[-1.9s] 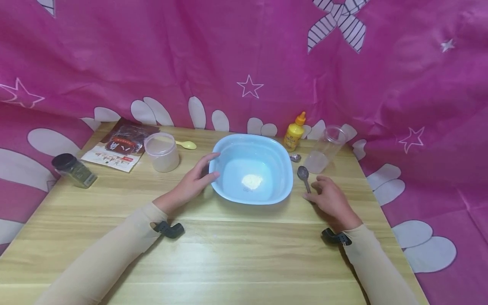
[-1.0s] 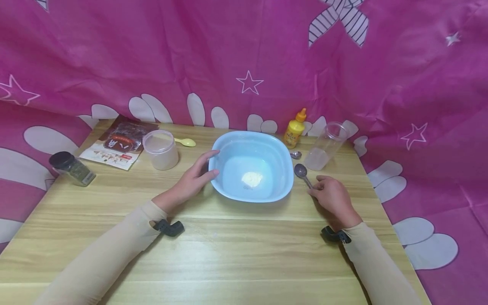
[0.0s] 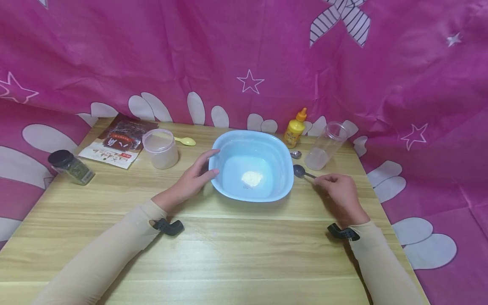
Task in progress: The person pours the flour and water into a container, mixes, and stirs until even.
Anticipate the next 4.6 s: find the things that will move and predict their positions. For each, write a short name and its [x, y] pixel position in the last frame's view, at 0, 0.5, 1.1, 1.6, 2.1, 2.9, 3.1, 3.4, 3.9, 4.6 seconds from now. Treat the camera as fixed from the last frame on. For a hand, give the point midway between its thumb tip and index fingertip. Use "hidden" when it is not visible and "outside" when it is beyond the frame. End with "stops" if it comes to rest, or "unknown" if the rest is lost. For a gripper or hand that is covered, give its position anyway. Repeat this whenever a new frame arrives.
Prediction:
dark metal spoon: [306, 174] [309, 173] [314, 174] [314, 163] [292, 155] [269, 157] [269, 157] [268, 157] [268, 159] [268, 162]
right hand: [312, 181] [317, 173] [324, 166] [327, 156] [300, 145] [267, 147] [266, 147] [265, 148] [265, 148] [264, 154]

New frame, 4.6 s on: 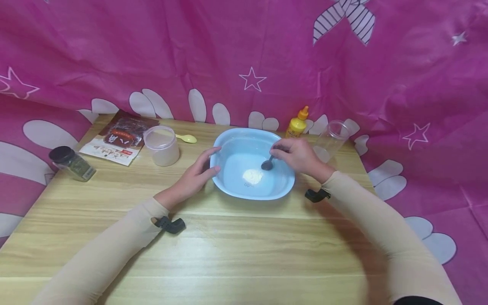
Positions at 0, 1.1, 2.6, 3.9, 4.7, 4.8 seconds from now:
dark metal spoon: [270, 160] [262, 173] [266, 162] [247, 172] [266, 165] [263, 170]
right hand: [266, 153] [258, 161] [258, 154] [243, 163] [259, 157] [256, 161]

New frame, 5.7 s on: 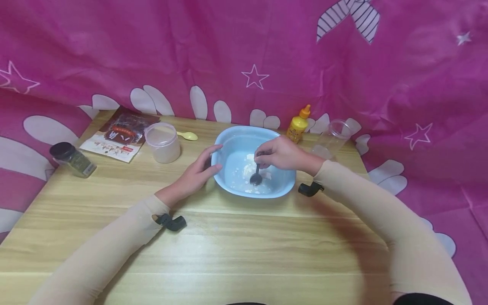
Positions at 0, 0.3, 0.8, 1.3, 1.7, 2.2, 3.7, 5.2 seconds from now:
dark metal spoon: [257, 173] [251, 154] [266, 164] [241, 163] [257, 146] [259, 175] [266, 161] [264, 155]
right hand: [251, 161] [247, 146] [256, 155] [236, 153] [249, 139] [249, 166] [253, 152] [253, 143]

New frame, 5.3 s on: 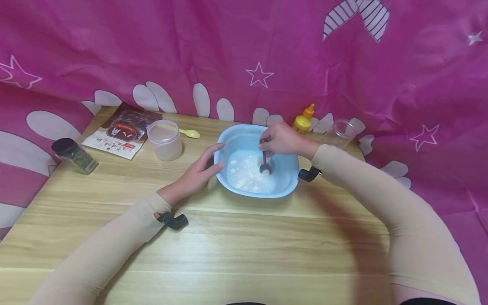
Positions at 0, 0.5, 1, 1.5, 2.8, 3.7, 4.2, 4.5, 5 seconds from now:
dark metal spoon: [265, 162] [251, 152] [258, 174] [239, 157] [246, 175] [259, 148] [255, 161] [255, 150] [258, 168]
right hand: [254, 148] [245, 140] [247, 158] [236, 146] [239, 161] [251, 138] [246, 150] [248, 140] [247, 153]

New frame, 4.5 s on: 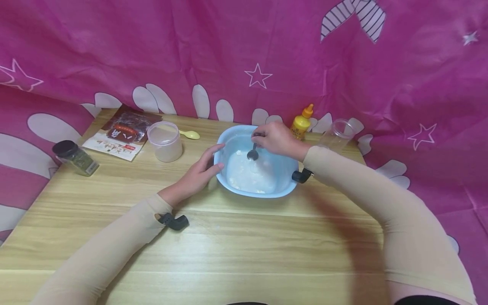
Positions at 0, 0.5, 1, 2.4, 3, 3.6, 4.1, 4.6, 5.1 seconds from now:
dark metal spoon: [254, 150] [257, 168] [266, 152] [258, 145] [238, 151] [251, 146] [237, 151] [252, 178] [266, 148]
right hand: [247, 141] [247, 154] [254, 142] [251, 135] [234, 145] [245, 138] [232, 144] [243, 166] [256, 142]

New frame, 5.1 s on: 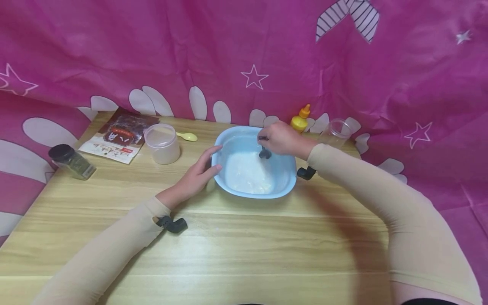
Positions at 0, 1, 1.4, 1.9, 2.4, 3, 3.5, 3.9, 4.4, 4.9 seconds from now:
dark metal spoon: [264, 149] [248, 174] [270, 161] [242, 152] [263, 170] [243, 155] [261, 157] [249, 165] [252, 157] [254, 152]
right hand: [253, 143] [242, 162] [259, 151] [239, 145] [252, 154] [240, 147] [253, 144] [244, 150] [248, 144] [250, 140]

